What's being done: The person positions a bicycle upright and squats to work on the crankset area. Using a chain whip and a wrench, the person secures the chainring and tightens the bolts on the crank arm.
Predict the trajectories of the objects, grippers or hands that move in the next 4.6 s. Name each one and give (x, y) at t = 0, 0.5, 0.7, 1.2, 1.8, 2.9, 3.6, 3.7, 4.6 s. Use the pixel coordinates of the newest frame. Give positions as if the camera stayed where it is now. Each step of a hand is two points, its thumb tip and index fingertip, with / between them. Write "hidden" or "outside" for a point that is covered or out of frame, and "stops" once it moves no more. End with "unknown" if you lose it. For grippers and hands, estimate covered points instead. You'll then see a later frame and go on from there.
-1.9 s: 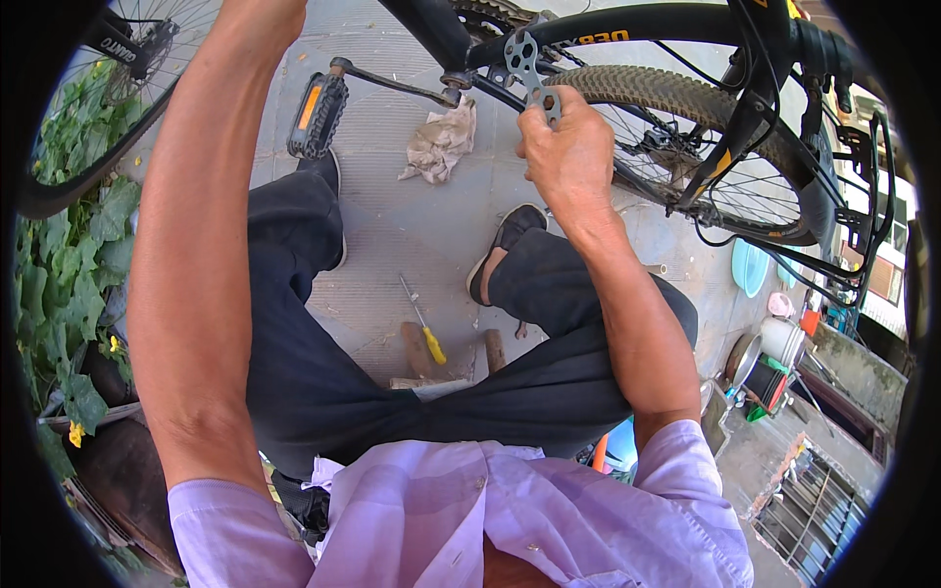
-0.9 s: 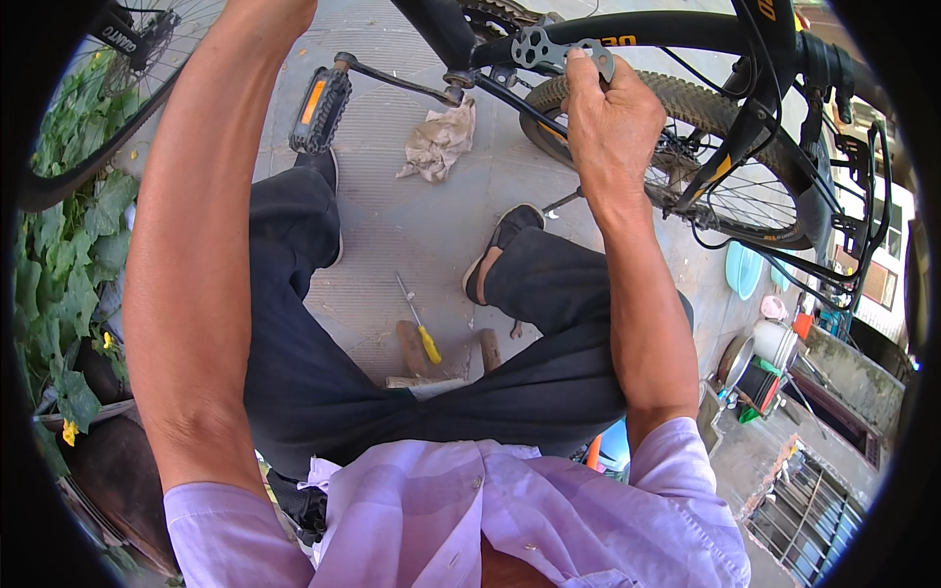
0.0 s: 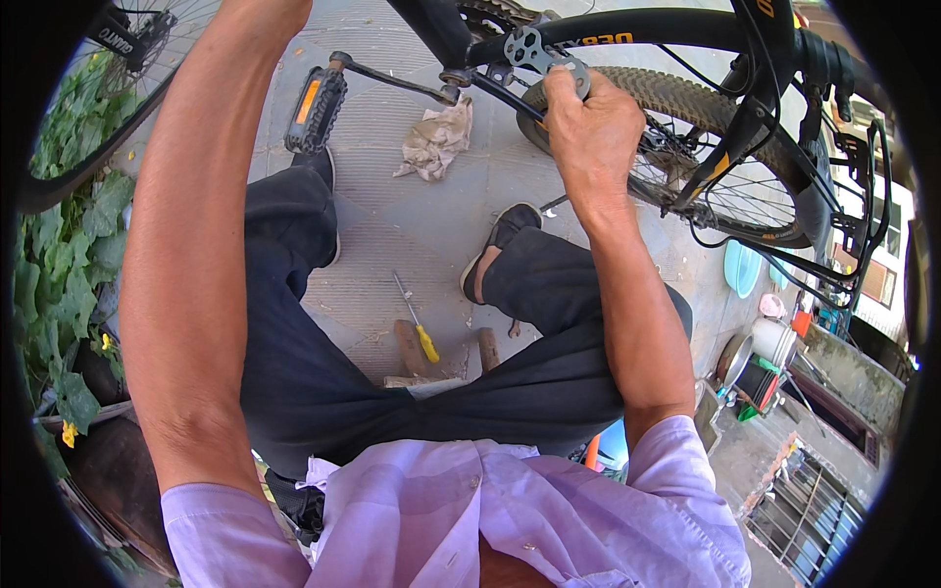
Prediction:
flat grey multi-hole wrench: (547, 62) (531, 74) (548, 71) (555, 60) (556, 73) (525, 73) (549, 56) stops
right hand: (558, 71)/(559, 97) (531, 95)/(542, 120) (555, 90)/(560, 104) (572, 77)/(580, 95) (565, 85)/(578, 94) (525, 99)/(539, 85) (563, 66)/(578, 55) (554, 67)/(569, 59) (551, 73)/(567, 71)

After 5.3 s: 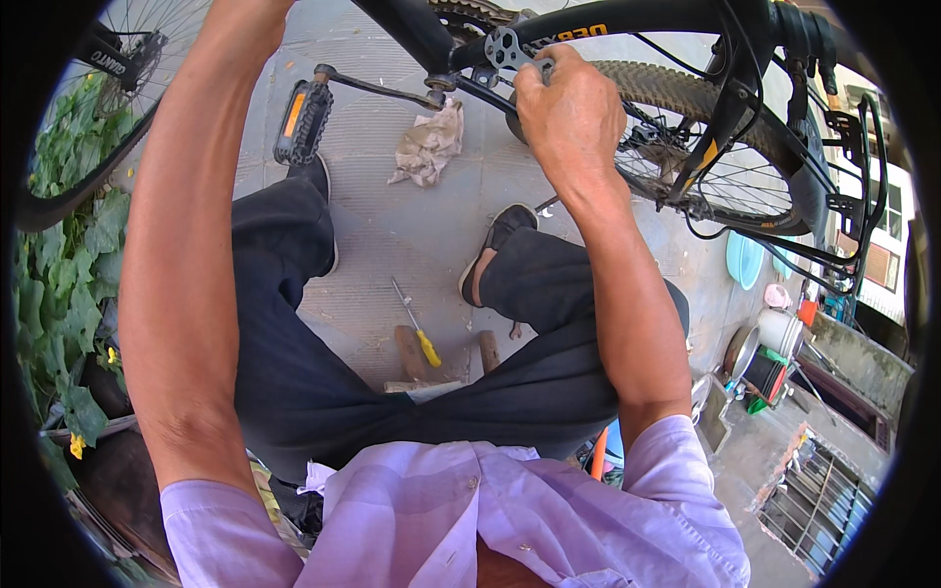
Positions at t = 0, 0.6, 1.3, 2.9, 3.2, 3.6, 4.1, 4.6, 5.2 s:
flat grey multi-hole wrench: (520, 57) (501, 80) (513, 50) (491, 62) (494, 79) (489, 68) (470, 84) (508, 68) (467, 84)
left hand: outside outside outside (477, 65)/(471, 50) (482, 61)/(483, 52) (477, 60)/(479, 52) (464, 59)/(469, 52) (482, 53)/(492, 62) (460, 64)/(476, 58)
right hand: (533, 71)/(547, 67) (497, 108)/(510, 112) (525, 55)/(543, 50) (491, 91)/(490, 102) (509, 94)/(475, 116) (489, 79)/(457, 112) (458, 115)/(446, 126) (515, 55)/(488, 96) (452, 123)/(453, 123)

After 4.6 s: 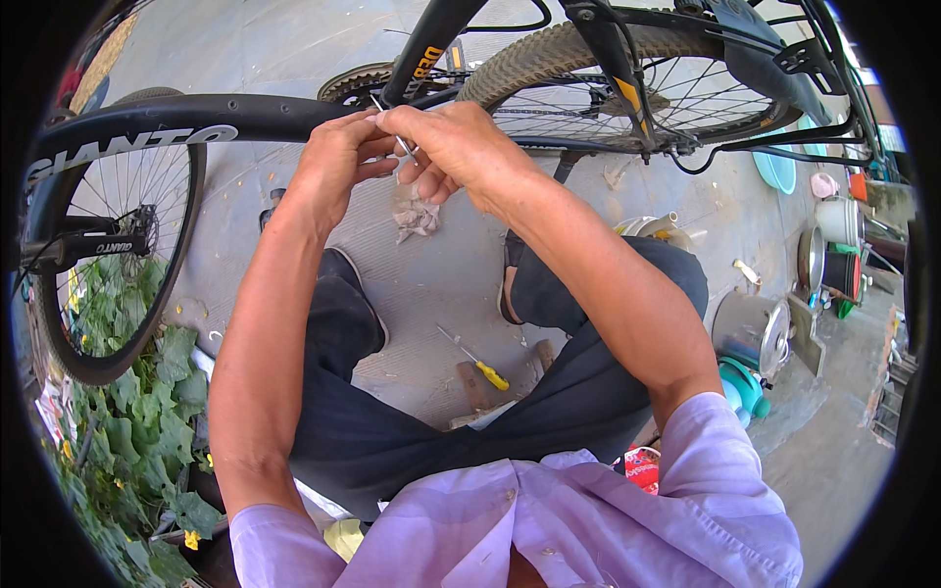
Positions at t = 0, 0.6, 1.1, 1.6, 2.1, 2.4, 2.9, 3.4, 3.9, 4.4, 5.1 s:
flat grey multi-hole wrench: (394, 128) (388, 148) (387, 143) (390, 152) (395, 133) (386, 146) (386, 157) (388, 150) (385, 157) (382, 148) (385, 164)
left hand: (378, 119)/(397, 118) (371, 137)/(388, 118) (372, 132)/(392, 131) (376, 139)/(392, 121) (378, 114)/(396, 121) (374, 121)/(390, 127) (376, 117)/(388, 129) (373, 114)/(391, 130) (379, 119)/(387, 122) (367, 101)/(374, 134) (378, 113)/(393, 137)
right hand: (385, 119)/(399, 156) (387, 191)/(399, 184) (374, 152)/(398, 181) (384, 191)/(398, 188) (391, 122)/(402, 166) (380, 178)/(392, 191) (377, 179)/(389, 192) (378, 164)/(393, 189) (380, 190)/(391, 192) (374, 167)/(389, 190) (374, 188)/(384, 191)

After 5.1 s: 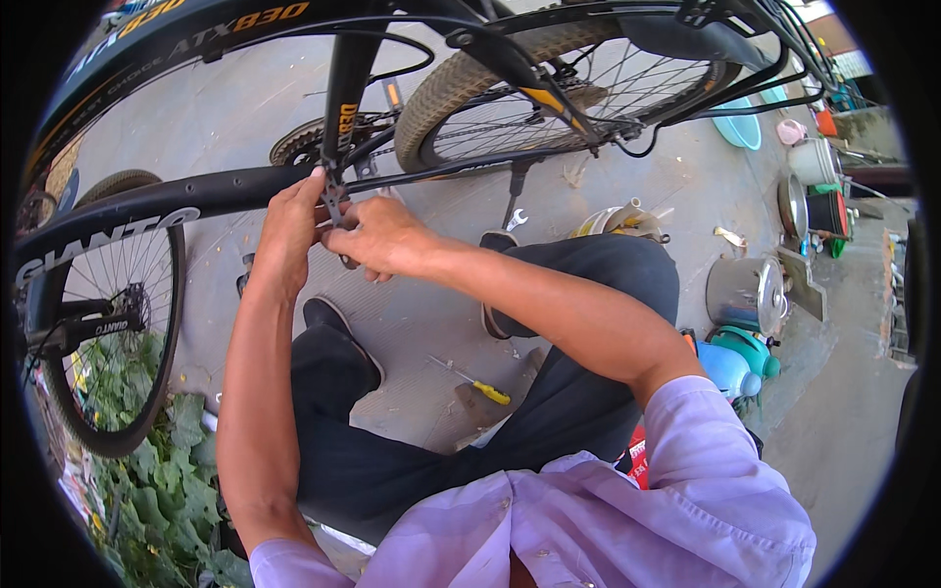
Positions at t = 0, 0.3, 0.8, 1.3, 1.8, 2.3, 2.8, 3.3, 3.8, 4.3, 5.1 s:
flat grey multi-hole wrench: (337, 216) (337, 210) (339, 206) (337, 203) (335, 209) (335, 207) (337, 211) (335, 203) (340, 204) (339, 198) (346, 182)
left hand: (320, 171)/(340, 189) (316, 177)/(335, 180) (318, 175)/(332, 176) (325, 187)/(337, 179) (323, 187)/(332, 173) (319, 184)/(332, 180) (320, 181)/(332, 177) (322, 180)/(334, 176) (326, 189)/(327, 171) (318, 170)/(338, 175) (332, 175)/(332, 165)
right hand: (330, 241)/(343, 240) (337, 236)/(349, 218) (333, 215)/(356, 234) (334, 228)/(347, 225) (331, 228)/(347, 244) (326, 227)/(344, 238) (335, 237)/(347, 233) (333, 222)/(348, 233) (343, 238)/(353, 229) (328, 189)/(351, 217) (347, 212)/(363, 201)

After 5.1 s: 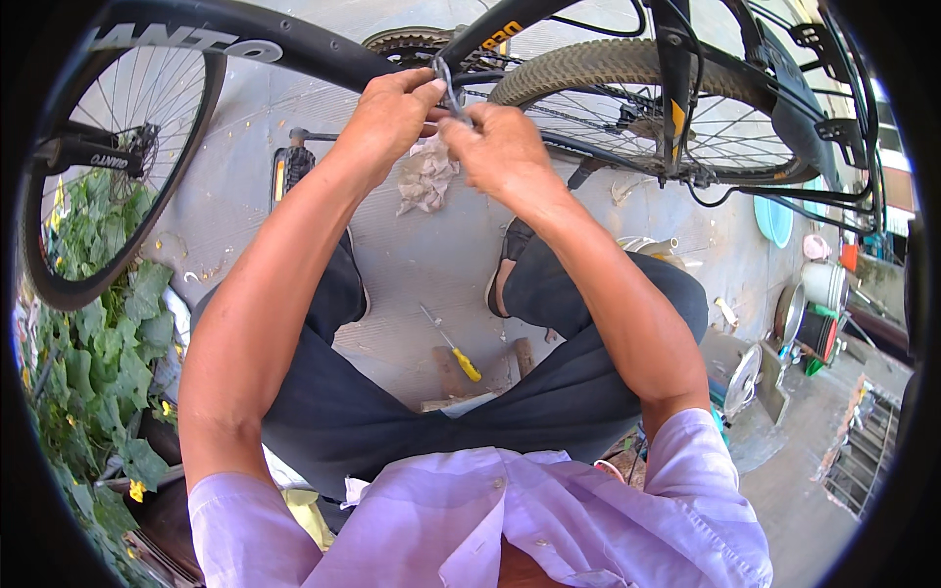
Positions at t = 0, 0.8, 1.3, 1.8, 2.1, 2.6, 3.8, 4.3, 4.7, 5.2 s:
flat grey multi-hole wrench: (451, 97) (464, 74) (448, 95) (460, 71) (456, 80) (449, 89) (451, 90) (444, 62) (449, 74) (435, 86)
left hand: (442, 84)/(437, 76) (451, 106)/(436, 91) (440, 98)/(434, 79) (440, 96)/(433, 84) (442, 99)/(435, 84) (437, 99)/(433, 81) (434, 97)/(428, 79) (439, 97)/(442, 86) (446, 97)/(440, 89) (433, 99)/(438, 80)
right hand: (442, 126)/(455, 124) (478, 77)/(498, 68) (457, 130)/(472, 131) (472, 73)/(493, 72) (462, 83)/(482, 86) (456, 114)/(472, 108) (456, 116)/(471, 108) (447, 63)/(466, 52) (455, 79)/(471, 66) (436, 129)/(450, 94)

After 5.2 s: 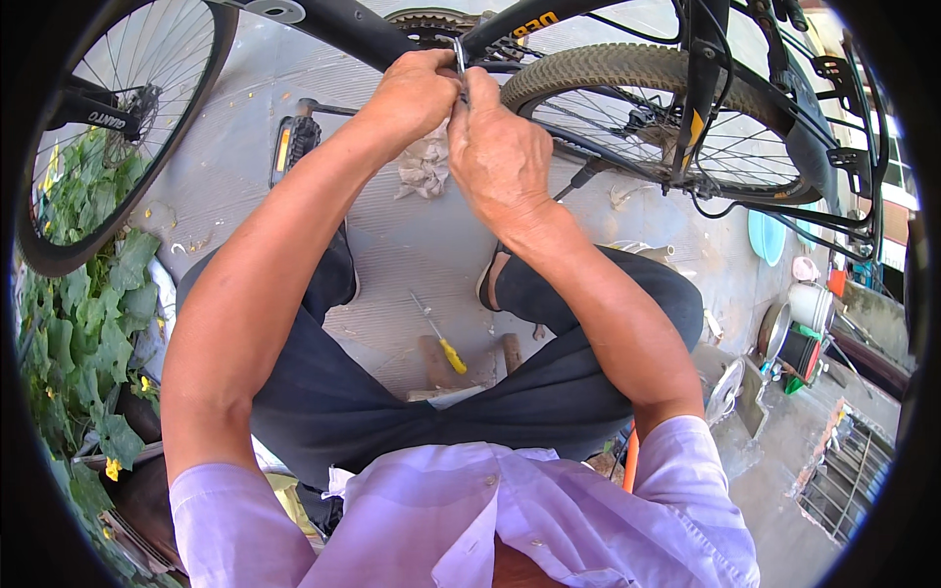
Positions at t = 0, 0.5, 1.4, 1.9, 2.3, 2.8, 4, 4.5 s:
flat grey multi-hole wrench: (460, 68) (480, 62) (465, 72) (458, 85) (484, 53) (483, 65) (484, 63) (472, 90)
right hand: (456, 110)/(475, 77) (486, 75)/(505, 72) (463, 107)/(480, 81) (448, 142)/(467, 99) (499, 39)/(506, 42) (485, 71)/(495, 64) (495, 67)/(503, 65) (470, 123)/(483, 124)

